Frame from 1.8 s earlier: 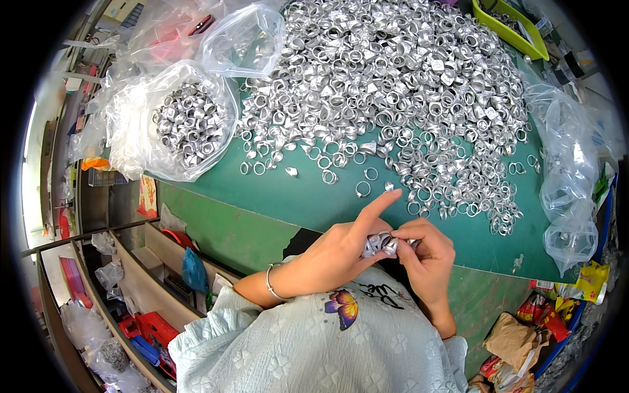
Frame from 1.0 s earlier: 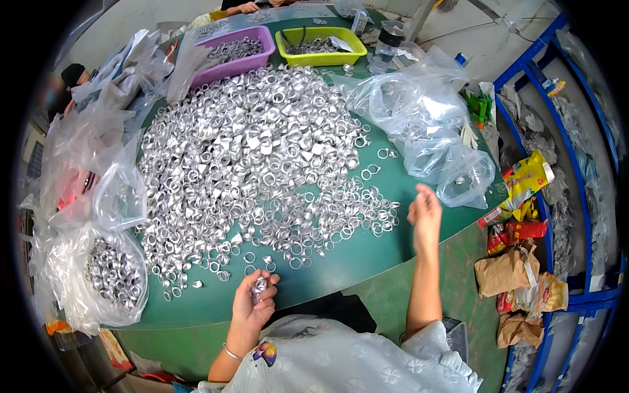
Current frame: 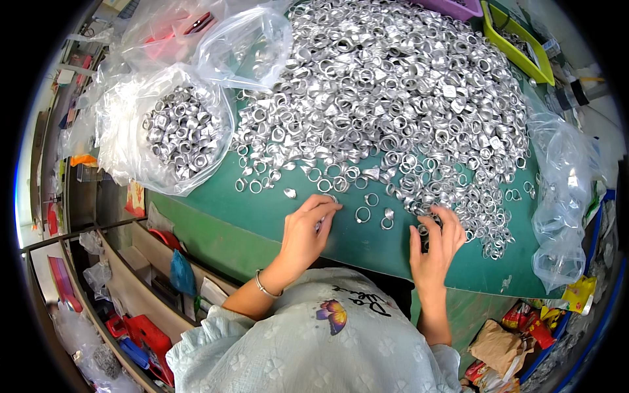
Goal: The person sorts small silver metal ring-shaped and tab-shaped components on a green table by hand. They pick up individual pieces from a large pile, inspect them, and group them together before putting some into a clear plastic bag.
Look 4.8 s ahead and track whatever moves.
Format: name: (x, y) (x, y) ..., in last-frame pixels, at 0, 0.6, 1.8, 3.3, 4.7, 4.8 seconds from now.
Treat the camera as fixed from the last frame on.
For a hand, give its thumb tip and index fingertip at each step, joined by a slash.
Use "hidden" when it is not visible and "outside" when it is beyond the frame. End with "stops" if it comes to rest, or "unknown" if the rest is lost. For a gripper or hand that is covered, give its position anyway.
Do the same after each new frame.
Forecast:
bunch of silver rings: (319, 225) (325, 207) (337, 235) (316, 221) (309, 241) (310, 245)
silver signet ring: (330, 200) (355, 198) (361, 240) hidden (326, 231) (329, 235)
silver signet ring: hidden (380, 216) (382, 248) hidden (356, 238) (358, 242)
left hand: (334, 212)/(341, 205) (347, 205)/(349, 199) (359, 238)/(367, 237) (334, 222)/(341, 223) (335, 245)/(335, 219) (337, 249)/(337, 223)
right hand: (412, 229)/(419, 219) (383, 224)/(380, 215) (379, 259)/(381, 246) (396, 212)/(389, 214) (335, 237)/(331, 234) (336, 241)/(331, 237)

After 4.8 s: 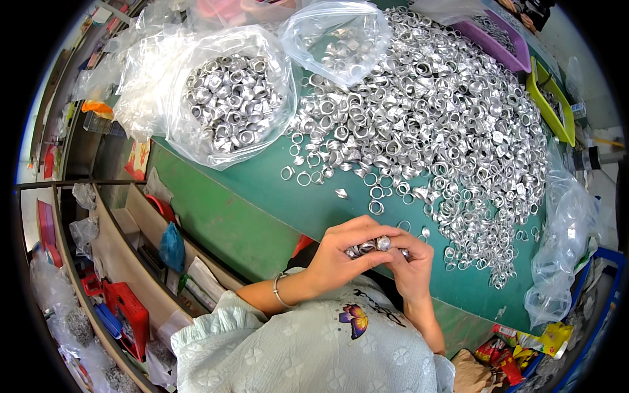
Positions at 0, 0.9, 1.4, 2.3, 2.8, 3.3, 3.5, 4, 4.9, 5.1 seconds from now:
bunch of silver rings: (363, 249) (367, 251) (369, 261) (372, 256) (373, 248) (379, 230) (380, 234) (380, 242) (381, 244) (382, 249)
silver signet ring: (383, 243) (387, 252) (396, 263) (396, 259) (394, 249) (402, 228) (403, 233) hidden hidden hidden
silver signet ring: (404, 253) (417, 258) (426, 277) (420, 274) (421, 265) (434, 238) (435, 229) (432, 256) (445, 260) (438, 266)
silver signet ring: hidden (402, 255) (407, 269) (406, 265) (404, 253) (426, 222) (428, 213) (417, 243) hidden hidden
left hand: (388, 257)/(395, 232) (388, 262)/(394, 241) (394, 273)/(401, 253) (390, 270)/(401, 251) (393, 260)/(401, 240) (400, 240)/(405, 221) (399, 242)/(405, 224) (396, 237)/(405, 229) (399, 257)/(409, 236) (402, 259)/(412, 238)
right hand: (383, 248)/(379, 245) (400, 262)/(407, 239) (396, 279)/(408, 259) (390, 270)/(409, 248) (395, 262)/(411, 240) (423, 231)/(428, 214) (427, 221)/(430, 205) (412, 253)/(424, 234) (430, 263)/(439, 243) (421, 267)/(426, 251)

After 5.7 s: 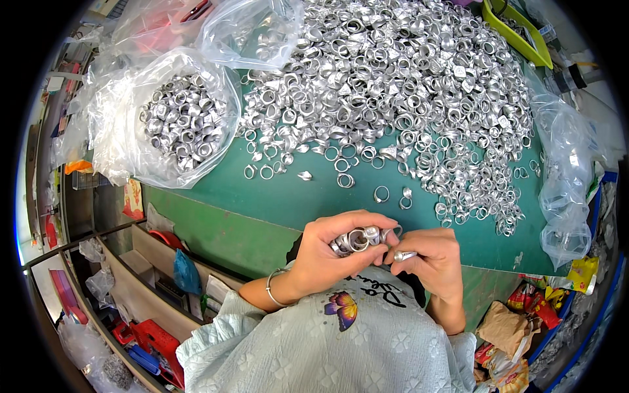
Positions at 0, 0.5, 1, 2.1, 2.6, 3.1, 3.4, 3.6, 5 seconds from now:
bunch of silver rings: (355, 241) (357, 251) (356, 253) (360, 251) (361, 253) (358, 255) (355, 255) (353, 253) (347, 211)
silver signet ring: (404, 255) (398, 261) (396, 248) (408, 246) (412, 248) (410, 249) (410, 250) (411, 252) (403, 210)
left hand: (381, 248)/(391, 223) (382, 263)/(399, 236) (381, 262)/(399, 228) (391, 262)/(394, 242) (391, 268)/(398, 246) (388, 262)/(395, 253) (383, 260)/(391, 253) (380, 260)/(386, 252) (366, 213)/(374, 208)
right hand: (387, 264)/(387, 252) (383, 273)/(394, 260) (386, 260)/(393, 235) (404, 234)/(400, 224) (402, 237)/(394, 229) (398, 239)/(391, 236) (401, 239)/(394, 238) (402, 240)/(397, 238) (408, 208)/(400, 206)

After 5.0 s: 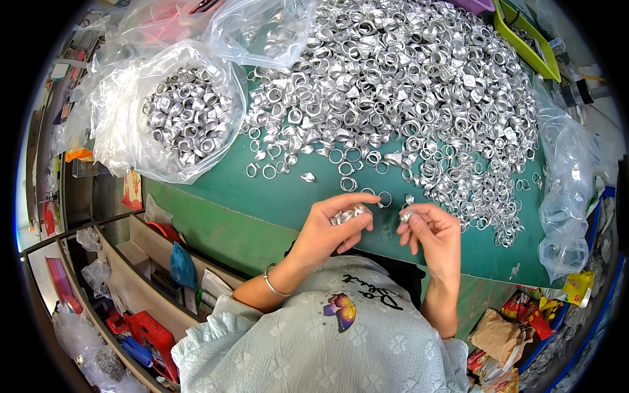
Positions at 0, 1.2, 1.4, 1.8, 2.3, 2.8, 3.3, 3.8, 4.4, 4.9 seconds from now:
bunch of silver rings: (349, 215) (358, 206) (374, 223) (373, 220) (375, 197) (423, 229) (421, 230) (437, 230) (454, 231) (446, 229)
silver signet ring: (405, 217) (422, 206) (413, 215) (395, 213) hidden hidden hidden hidden hidden hidden
silver ring: hidden hidden hidden hidden hidden hidden hidden (480, 213) (472, 234) (458, 228)
left hand: (368, 218)/(376, 214) (381, 212)/(385, 201) (398, 230)/(405, 209) (388, 222)/(395, 201) (393, 196)/(400, 189) (430, 195)/(442, 212) (444, 211)/(448, 209) (454, 192)/(459, 183) (469, 245)/(481, 224) (457, 233)/(464, 217)
right hand: (410, 216)/(402, 212) (427, 194)/(417, 202) (419, 207)/(410, 214) (407, 222)/(402, 219) unknown

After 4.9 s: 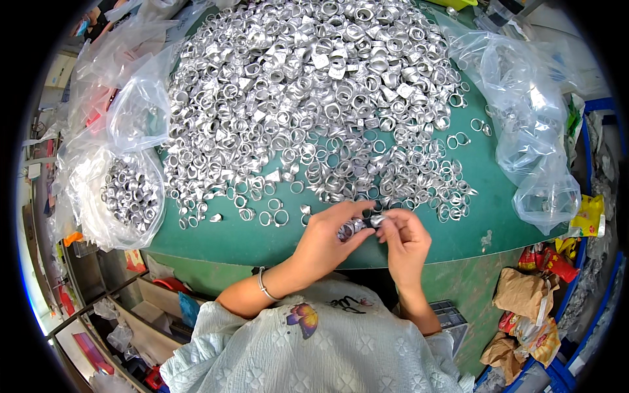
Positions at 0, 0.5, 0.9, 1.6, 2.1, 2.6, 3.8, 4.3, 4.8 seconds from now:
bunch of silver rings: (352, 229) (337, 220) (362, 218) (400, 213) (427, 220) (433, 210) (423, 221) (415, 241) (376, 293)
left hand: (369, 228)/(372, 208) (338, 194)/(355, 186) (358, 215)/(351, 172) unknown
right hand: (387, 219)/(386, 213) (397, 213)/(404, 189) (355, 198)/(340, 167) (407, 177)/(396, 195) (426, 187)/(421, 195) (435, 181)/(431, 194) (425, 192)/(409, 193) (428, 211)/(409, 198) (382, 283)/(333, 248)

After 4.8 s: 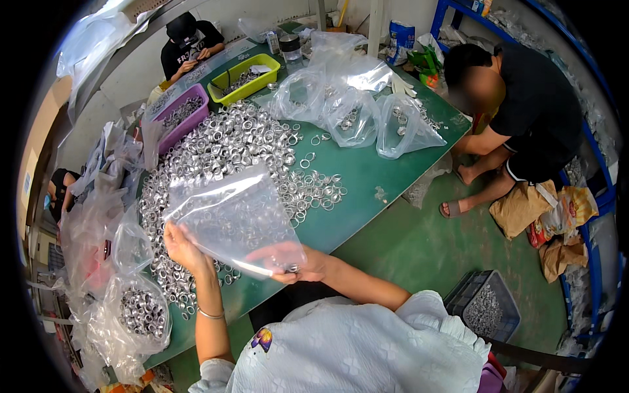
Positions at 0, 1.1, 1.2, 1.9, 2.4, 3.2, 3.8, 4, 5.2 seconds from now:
bunch of silver rings: (292, 268) (328, 248) (324, 242) (321, 252) (290, 244) (301, 248) (261, 230) (264, 227) hidden
clear plastic zip bag: (236, 221) (261, 230) (263, 229) (267, 243) (261, 224) (251, 197) (256, 193) (254, 195) (271, 183)
left hand: (174, 224)/(174, 217) (212, 247)/(207, 237) (214, 243)/(210, 234) (269, 265)/(240, 248) (256, 258)/(255, 252) (233, 214)/(231, 202) (211, 181)/(214, 174) (211, 175)/(215, 169) (249, 209)/(256, 186)
right hand: (278, 253)/(250, 256) (312, 254)/(303, 249) (310, 252)/(300, 244) (304, 241)/(301, 247) (265, 259)/(279, 255) (285, 223)/(267, 230) (255, 205)/(244, 174) (274, 187)/(277, 150) (290, 143)/(282, 157)

